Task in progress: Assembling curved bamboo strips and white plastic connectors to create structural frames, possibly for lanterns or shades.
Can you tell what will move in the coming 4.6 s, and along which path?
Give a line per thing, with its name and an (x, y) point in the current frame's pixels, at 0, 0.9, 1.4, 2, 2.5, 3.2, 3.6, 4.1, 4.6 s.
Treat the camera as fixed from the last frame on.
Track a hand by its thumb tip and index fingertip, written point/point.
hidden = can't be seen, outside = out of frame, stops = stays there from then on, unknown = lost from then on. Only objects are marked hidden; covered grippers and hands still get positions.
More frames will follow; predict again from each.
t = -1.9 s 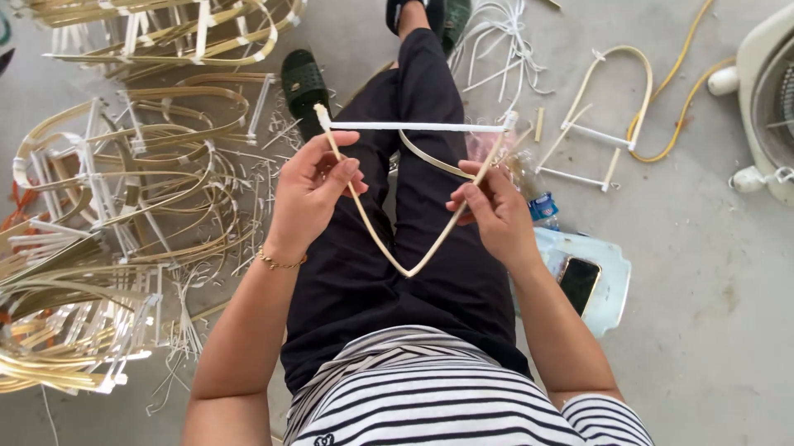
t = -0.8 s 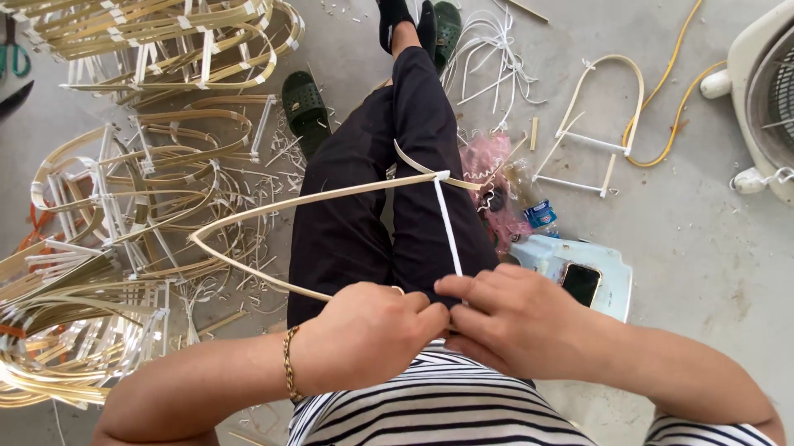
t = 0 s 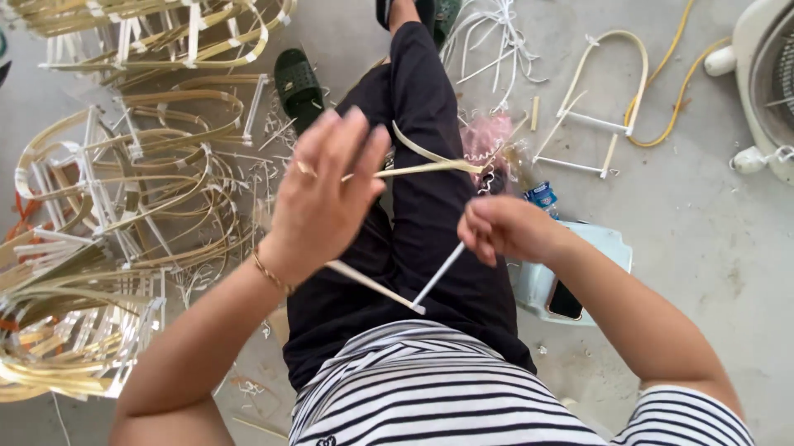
long V-bent bamboo strip: (279, 217) (226, 198) (236, 215) (273, 180) (415, 75) (435, 76) (430, 75) (437, 66) (444, 70)
white plastic connector rod: (444, 269) (473, 186) (524, 211) (662, 214) (636, 194) stops
short curved bamboo strip: (426, 151) (426, 151) (426, 151) (426, 151) (427, 138) (414, 121) (382, 65) (411, 53) (424, 38)
water bottle with blue cap: (540, 197) (540, 197) (540, 197) (540, 197) (548, 182) (624, 172) (666, 192) (686, 181) (711, 170)
left hand: (385, 185)/(377, 135) (413, 280)/(414, 274) (432, 329)/(428, 327) (381, 172)/(378, 169) (486, 173)/(491, 159) (467, 128)/(465, 122) (426, 34)/(421, 42) (448, 18)/(437, 15) (434, 10)/(431, 11)
right hand: (478, 205)/(483, 235) (445, 287)/(440, 248) (472, 337)/(483, 320) (606, 211)/(611, 217) (527, 184)/(531, 174) (607, 206)/(634, 181) (657, 215)/(671, 205) (638, 188)/(664, 173) (475, 160)/(480, 157)

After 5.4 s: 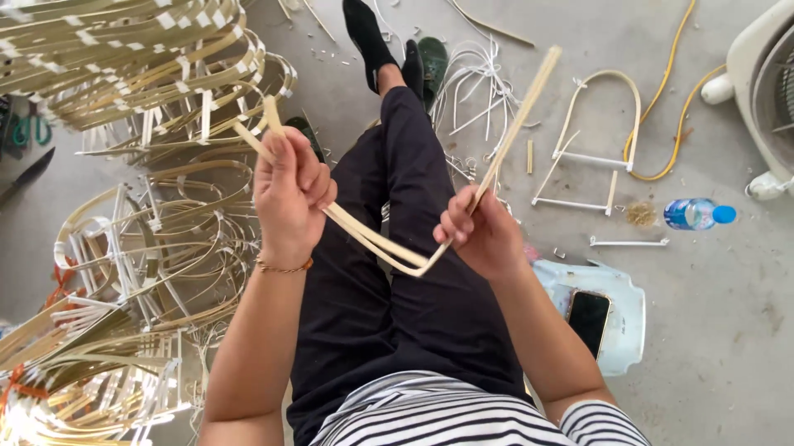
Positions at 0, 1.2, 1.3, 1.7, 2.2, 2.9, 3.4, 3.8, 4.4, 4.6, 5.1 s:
long V-bent bamboo strip: (419, 271) (479, 293) (488, 298) (491, 316) (524, 324) (560, 273) (523, 264) (462, 214) (460, 111) (488, 121) (488, 121)
short curved bamboo strip: (335, 219) (365, 302) (365, 302) hidden hidden hidden hidden hidden hidden hidden hidden
left hand: (270, 142)/(302, 148) (384, 206)/(384, 177) (387, 211)/(388, 182) (398, 239)/(392, 194) (421, 265)/(432, 225) (466, 314)/(476, 290) (447, 330)/(436, 332) (408, 251)/(398, 237) (365, 274)/(350, 246) (335, 258)/(312, 253) (352, 318)/(331, 324)
right hand: (502, 188)/(464, 204) (487, 250)/(460, 254) (465, 262)/(444, 266) (432, 304)/(424, 301) (433, 293)/(431, 294) (432, 267)/(425, 267) (540, 254)/(510, 256) (433, 255)/(431, 226) (492, 158)/(542, 126) (508, 187)/(514, 176) (552, 208)/(555, 205)

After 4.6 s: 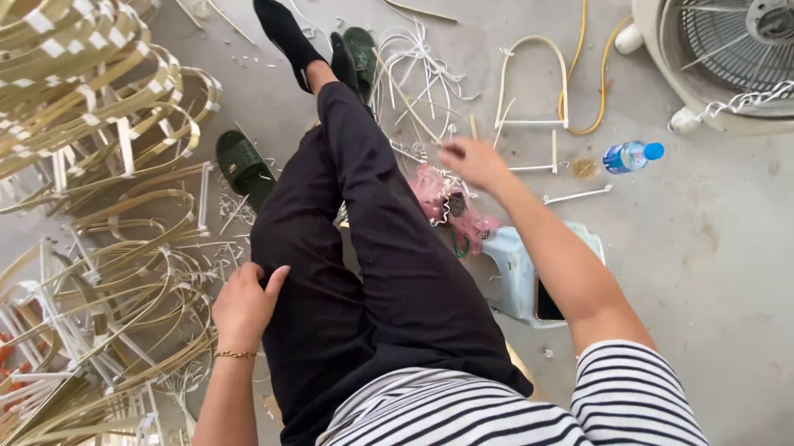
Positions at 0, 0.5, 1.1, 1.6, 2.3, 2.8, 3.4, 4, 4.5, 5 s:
bamboo arch with white crossbar: (533, 82) (533, 82) (533, 82) (513, 72) (388, 85) (319, 180) (310, 211) (358, 213) (492, 136) (446, 157)
left hand: (285, 268)/(260, 269) (317, 323)/(297, 335) (319, 301)/(297, 330) (318, 305)/(297, 333) (231, 182)/(268, 151) (269, 232)/(279, 206) (197, 217)/(219, 176) (276, 215)/(268, 187) (317, 281)/(283, 254) (297, 292)/(304, 287)
right hand: (441, 161)/(445, 150) (489, 173)/(492, 170) (476, 133)/(494, 117) (485, 130)/(490, 122) (471, 150)/(454, 163) (409, 177)/(395, 155) (408, 202)/(386, 216) (430, 202)/(416, 208) (511, 180)/(511, 177) (457, 252)/(447, 252)

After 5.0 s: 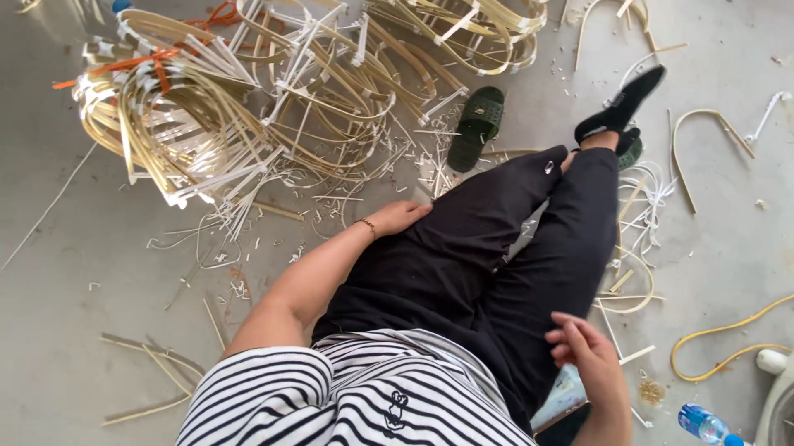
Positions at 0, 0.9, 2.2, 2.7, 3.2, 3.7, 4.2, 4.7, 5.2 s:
bundle of bamboo frames tied with orange string: (161, 124) (161, 124) (161, 124) (161, 124) (161, 124) (161, 124) (149, 171) (166, 192) (210, 189)
left hand: (430, 209)/(427, 211) (322, 253)/(316, 255) (317, 256)/(318, 253) (241, 248)/(230, 249) (217, 235)/(197, 228) (170, 133)/(169, 136) (99, 115)/(97, 122) (37, 92)/(56, 105) (183, 153)/(118, 128)
right hand: (573, 324)/(558, 315) (608, 308)/(600, 293) (547, 239)/(545, 224) (515, 228)/(510, 216) (510, 240)/(509, 227) (544, 248)/(538, 236) (544, 248)/(541, 238) (538, 243)/(536, 233) (537, 241)/(535, 233)

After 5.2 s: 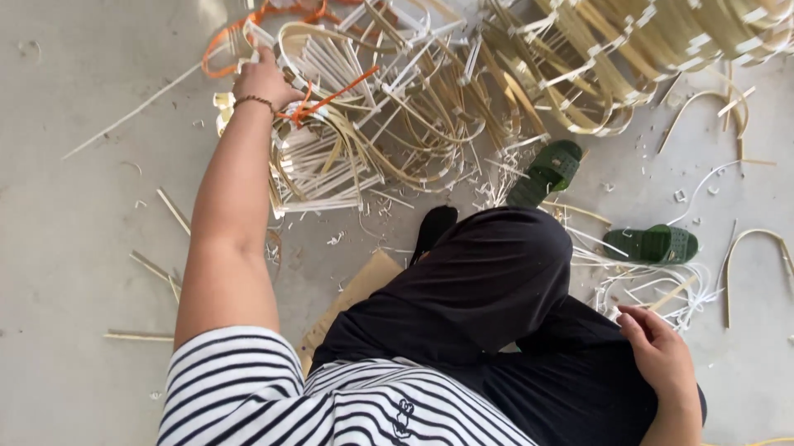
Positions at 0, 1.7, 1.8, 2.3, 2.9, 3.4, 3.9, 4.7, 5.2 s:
bundle of bamboo frames tied with orange string: (310, 136) hidden hidden hidden (649, 224) (639, 210) (636, 207) (636, 208) (640, 200)
right hand: (623, 321)/(620, 310) (727, 377)/(729, 367) (741, 417)/(743, 409) outside outside outside outside outside outside

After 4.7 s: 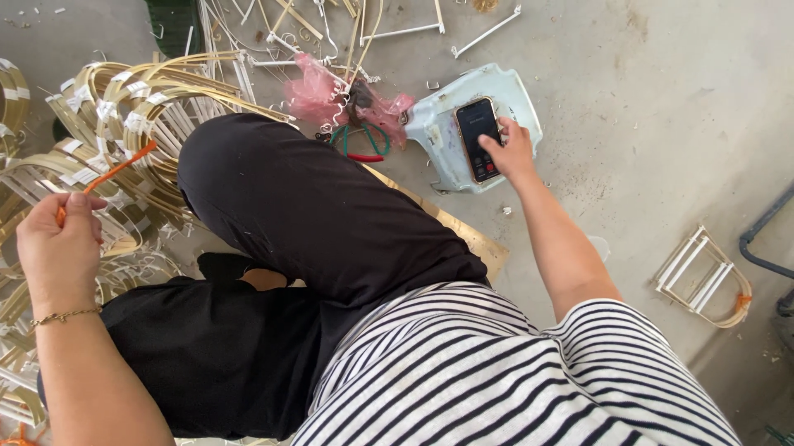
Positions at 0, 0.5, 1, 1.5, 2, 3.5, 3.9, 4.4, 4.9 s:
bundle of bamboo frames tied with orange string: (130, 149) (112, 146) (108, 159) (179, 230) (158, 264) (89, 178) (89, 162) (86, 160) (79, 154)
small stack of taped bamboo arches: hidden hidden hidden hidden hidden (82, 314) (81, 397) (220, 422) outside
left hand: (81, 195)/(101, 207) (76, 191)/(97, 202) (47, 172)/(72, 180) (42, 210)/(50, 203) outside (131, 291)/(135, 288) (150, 387)/(152, 379) (194, 383)/(204, 383) outside
right hand: (480, 143)/(502, 119) (477, 162)/(501, 111) (362, 15)/outside (126, 162)/(144, 167) (74, 197)/(70, 202) outside outside outside outside

